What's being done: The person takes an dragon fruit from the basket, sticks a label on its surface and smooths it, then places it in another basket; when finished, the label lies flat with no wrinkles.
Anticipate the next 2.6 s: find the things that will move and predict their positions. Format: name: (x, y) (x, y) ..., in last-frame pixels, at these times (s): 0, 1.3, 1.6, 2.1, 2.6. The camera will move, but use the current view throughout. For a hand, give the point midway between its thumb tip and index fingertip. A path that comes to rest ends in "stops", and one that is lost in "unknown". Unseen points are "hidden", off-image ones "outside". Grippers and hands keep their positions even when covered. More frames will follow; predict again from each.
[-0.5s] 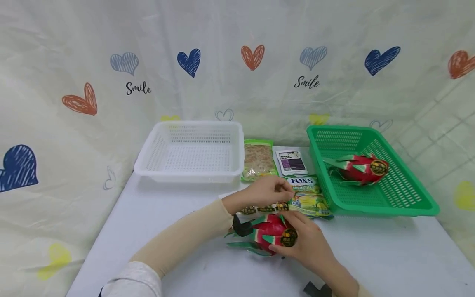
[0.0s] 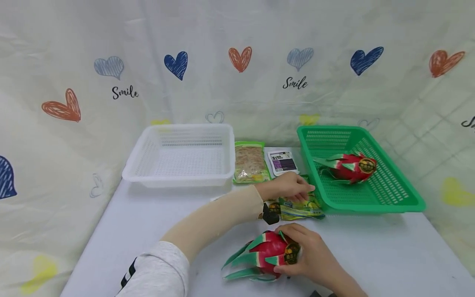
red dragon fruit with green scales: (270, 253) (364, 194) (370, 184) (368, 187) (365, 188)
right hand: (279, 249) (383, 188) (387, 177) (383, 181) (377, 182)

